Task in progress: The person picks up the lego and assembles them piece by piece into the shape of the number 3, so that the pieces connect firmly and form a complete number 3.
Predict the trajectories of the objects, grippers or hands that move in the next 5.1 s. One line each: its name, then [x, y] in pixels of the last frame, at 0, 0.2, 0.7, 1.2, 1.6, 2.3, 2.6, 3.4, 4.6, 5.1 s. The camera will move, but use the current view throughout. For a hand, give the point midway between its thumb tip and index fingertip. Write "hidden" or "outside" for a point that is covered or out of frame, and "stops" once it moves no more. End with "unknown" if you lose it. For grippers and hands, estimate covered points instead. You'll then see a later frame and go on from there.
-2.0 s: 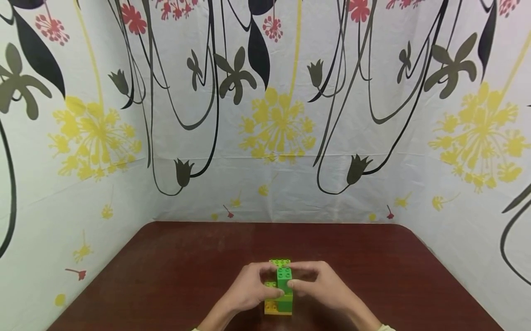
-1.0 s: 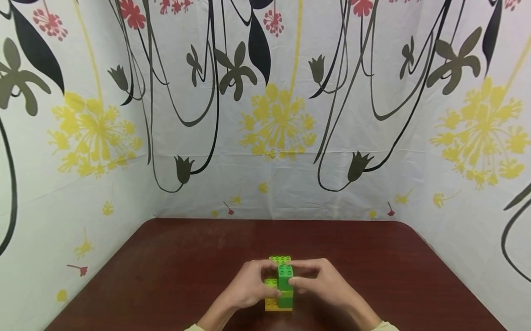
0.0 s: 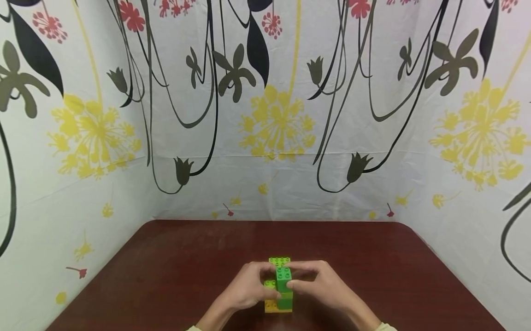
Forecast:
left hand: [287, 289] [287, 289] [288, 289] [288, 289] [288, 289] [280, 278] [274, 268] [281, 262] [282, 266] [281, 261]

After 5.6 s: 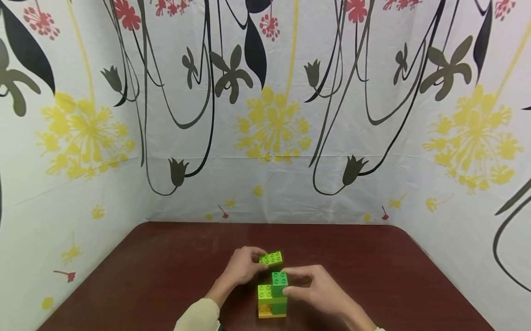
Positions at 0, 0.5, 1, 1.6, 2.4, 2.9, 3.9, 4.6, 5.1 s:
flat lime green lego brick: [270, 259] [268, 257] [267, 261] [267, 262] [271, 271] [274, 275] stops
left hand: [273, 262] [270, 260] [270, 265] [269, 267] [273, 277] [275, 280] stops

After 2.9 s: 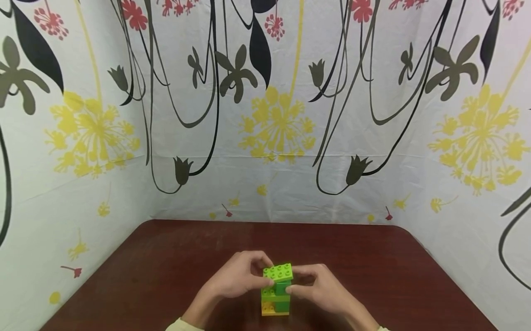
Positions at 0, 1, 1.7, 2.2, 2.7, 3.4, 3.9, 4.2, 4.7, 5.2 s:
flat lime green lego brick: [278, 273] [276, 274] [276, 274] [275, 273] [275, 273] [275, 274] [276, 274] [276, 267] [277, 254] [276, 257]
green and yellow lego stack: [276, 297] [277, 297] [277, 297] [276, 297] [276, 297] [276, 298] [276, 298] [277, 293] [278, 283] [278, 284]
left hand: [279, 278] [277, 279] [276, 280] [276, 280] [276, 280] [271, 293] [271, 293] [271, 290] [271, 279] [271, 281]

